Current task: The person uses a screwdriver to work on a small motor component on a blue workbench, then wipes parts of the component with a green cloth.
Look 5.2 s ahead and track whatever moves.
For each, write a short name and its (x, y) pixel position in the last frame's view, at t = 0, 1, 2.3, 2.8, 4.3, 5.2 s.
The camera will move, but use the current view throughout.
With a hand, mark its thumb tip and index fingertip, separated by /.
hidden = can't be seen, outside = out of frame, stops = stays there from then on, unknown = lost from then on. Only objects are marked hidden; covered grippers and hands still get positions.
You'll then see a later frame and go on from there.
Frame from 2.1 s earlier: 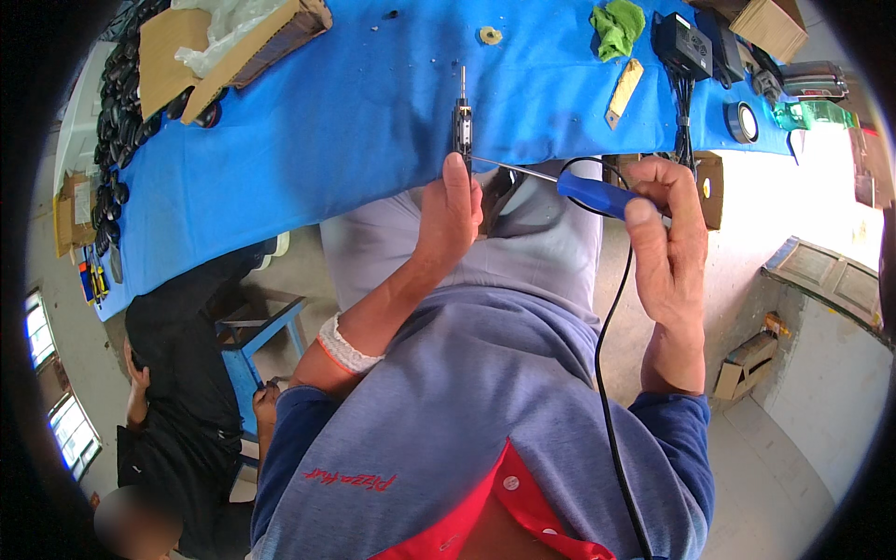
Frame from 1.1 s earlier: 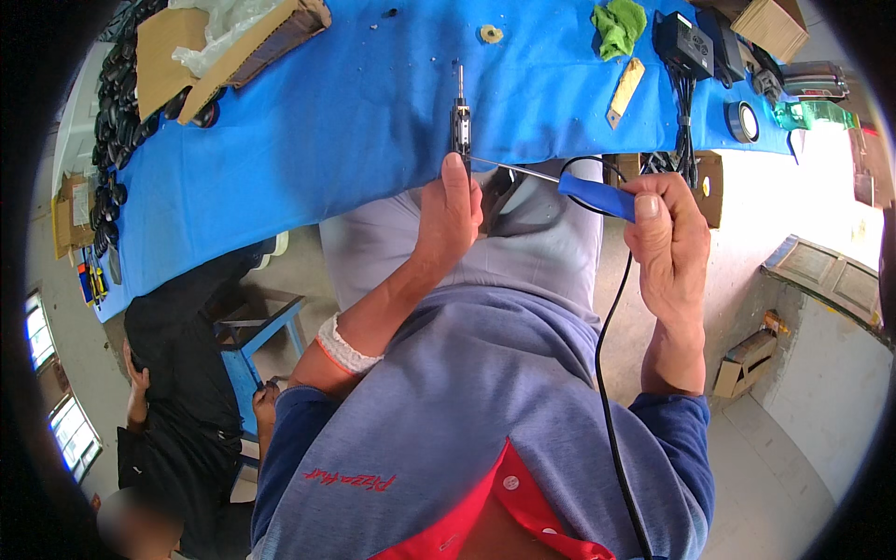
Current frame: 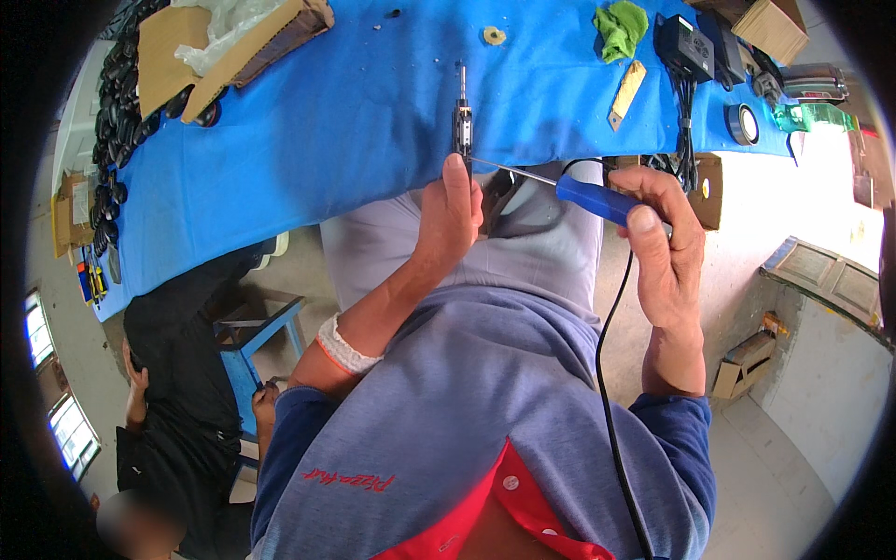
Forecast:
blue-handled screwdriver: (570, 189) (571, 186) (570, 187) (568, 184) (577, 205) (590, 192)
right hand: (630, 207)/(619, 189) (626, 209)/(623, 194) (630, 200)/(624, 194) (647, 195)/(624, 188) (620, 232)/(619, 217) (634, 224)/(632, 200)

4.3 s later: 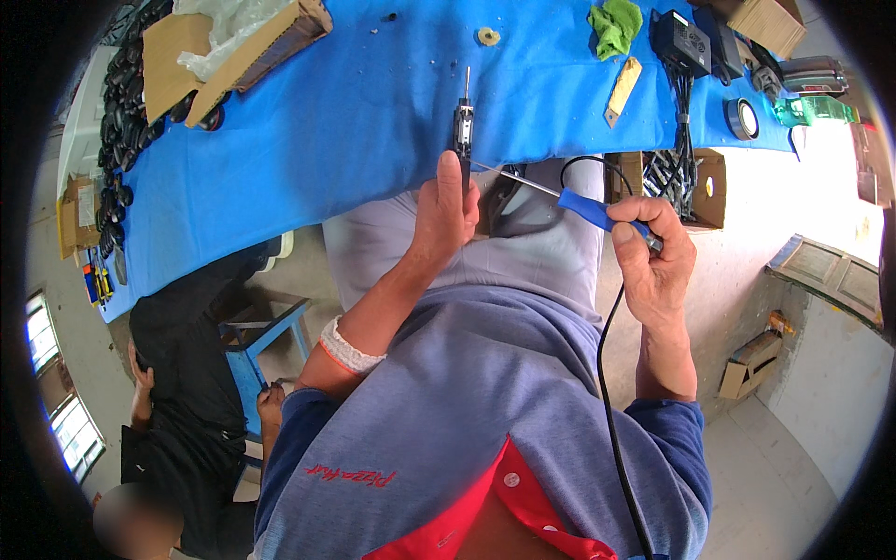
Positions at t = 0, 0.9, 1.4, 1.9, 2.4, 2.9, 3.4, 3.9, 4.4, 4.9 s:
blue-handled screwdriver: (571, 200) (585, 187) (579, 71) (563, 72) (553, 78) stops
green cloth: (613, 27) (613, 27) (613, 27) (613, 27) (611, 21) (594, 62) (460, 137) stops
left hand: (443, 152)/(466, 205) (444, 152)/(465, 204) (446, 152)/(468, 204) (444, 153)/(468, 205) (446, 151)/(470, 202) (444, 151)/(474, 200) (450, 153)/(486, 185) (462, 149)/(490, 192) (462, 149)/(490, 196) (455, 143)/(483, 192)
right hand: (617, 227)/(616, 212) (632, 219)/(629, 195) (595, 111)/(610, 91) (575, 114)/(590, 96) (615, 34)/(627, 18) (595, 86)/(601, 74) (479, 153)/(474, 134) (492, 145)/(480, 132) (490, 149)/(487, 140) (484, 140)/(477, 122)

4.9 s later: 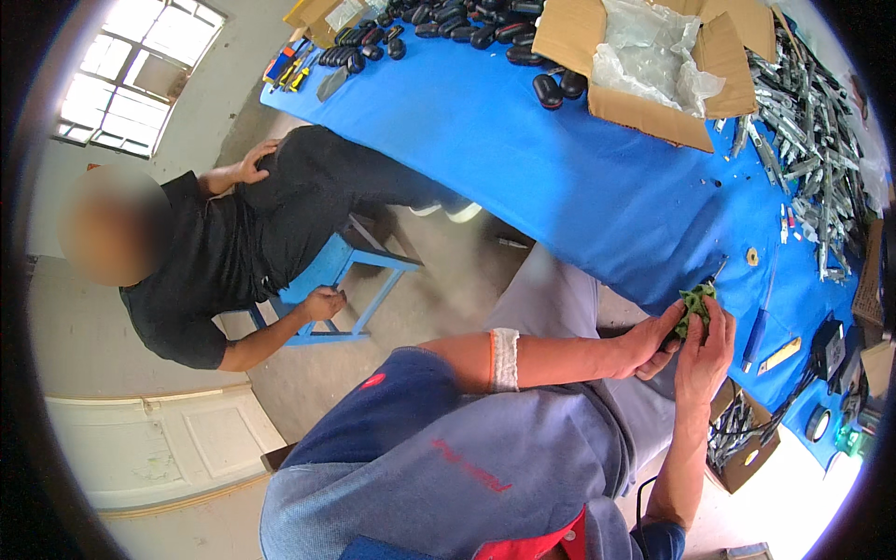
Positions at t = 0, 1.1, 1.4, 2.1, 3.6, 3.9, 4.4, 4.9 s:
black electric toothbrush motor assembly: (696, 298) (690, 302) (687, 295) (686, 299) (675, 344) (693, 345) (696, 359) (686, 353)
blue-handled screwdriver: (762, 318) (762, 318) (762, 318) (766, 281) (692, 366) (699, 376) (699, 383) (692, 376)
green cloth: (693, 308) (674, 326) (773, 342) (763, 294) (697, 354) (707, 367) stops
left hand: (678, 300)/(665, 345) (669, 316)/(668, 342) (667, 294)/(654, 341) (667, 300)/(652, 344) (658, 403)/(659, 398) (682, 386)/(664, 400) (688, 401)/(669, 409) (680, 395)/(662, 403)
right hand: (700, 318)/(706, 304) (679, 341)/(683, 329) (770, 352)/(775, 349) (756, 294)/(776, 298) (698, 357)/(701, 350) (721, 357)/(708, 359) (737, 363)/(718, 359) (705, 362)/(708, 358)

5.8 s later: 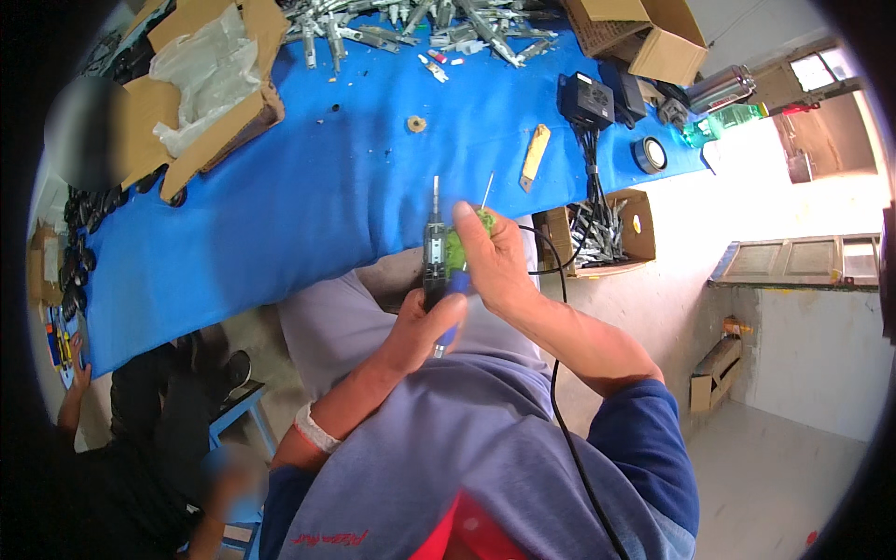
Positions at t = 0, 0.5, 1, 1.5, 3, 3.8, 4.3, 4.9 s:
black electric toothbrush motor assembly: (435, 258) (456, 255) (459, 235) (452, 223) (469, 228) (447, 241) (400, 225) (385, 196)
blue-handled screwdriver: (461, 274) (479, 269) (476, 254) (465, 239) (486, 247) (468, 256) (429, 244) (419, 237)
green cloth: (465, 238) (519, 198) (502, 182) (488, 161) (511, 165) (483, 219) (534, 71) (418, 201)
left hand: (460, 295)/(452, 323) (473, 302)/(475, 312) (468, 270)/(469, 305) (478, 256)/(471, 289) (491, 270)/(487, 289) (468, 283)/(461, 311) (424, 264)/(423, 297) (409, 237)/(424, 272)
right hand: (460, 210)/(453, 235) (561, 177)/(527, 176) (526, 169)/(497, 170) (500, 151)/(488, 161) (516, 154)/(514, 148) (474, 219)/(464, 226) (514, 79)/(535, 82) (435, 196)/(445, 160)

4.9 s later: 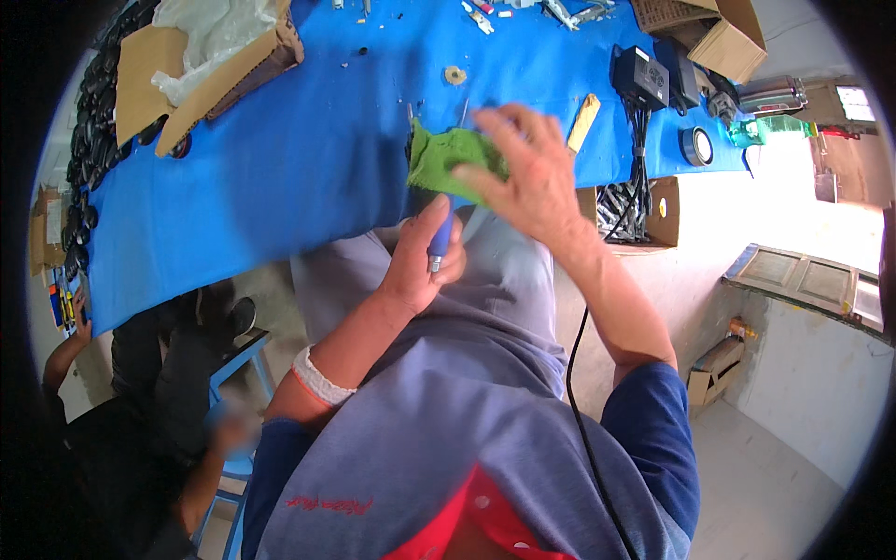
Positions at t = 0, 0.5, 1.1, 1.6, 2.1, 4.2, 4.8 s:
black electric toothbrush motor assembly: (413, 151) (415, 170) (425, 171) (427, 174) (419, 178) (432, 172) (434, 172)
blue-handled screwdriver: (448, 200) (443, 184) (449, 182) (467, 185) (575, 207) (544, 216) (546, 217)
green cloth: (452, 162) (590, 31) (559, 36) stops
left hand: (437, 200)/(449, 240) (434, 202)/(446, 242) (467, 242)/(443, 197) (425, 220)/(454, 223) (409, 194)/(440, 240) (418, 194)/(434, 240) (419, 195)/(435, 240)
right hand: (471, 159)/(487, 120) (609, 37)/(619, 30) (443, 272)/(442, 221) (449, 268)/(454, 216) (628, 243)/(605, 218) (611, 209)/(587, 222) (614, 210)/(589, 223)

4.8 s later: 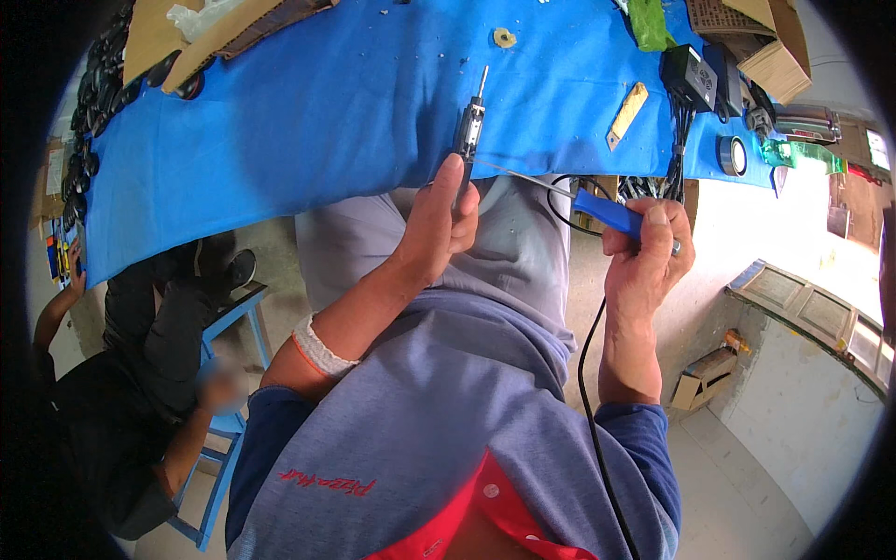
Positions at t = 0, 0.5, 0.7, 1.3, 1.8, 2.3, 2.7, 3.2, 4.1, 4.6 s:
blue-handled screwdriver: (587, 202) (583, 201) (582, 191) (578, 179) (577, 178) (586, 176) (587, 190) (579, 219) stops
right hand: (658, 206)/(630, 215) (652, 206)/(628, 214) (646, 194)/(637, 200) (673, 174)/(653, 181) (658, 182)/(648, 180) (682, 184)/(652, 176) (662, 201)/(652, 195) (643, 243)/(633, 235) stops

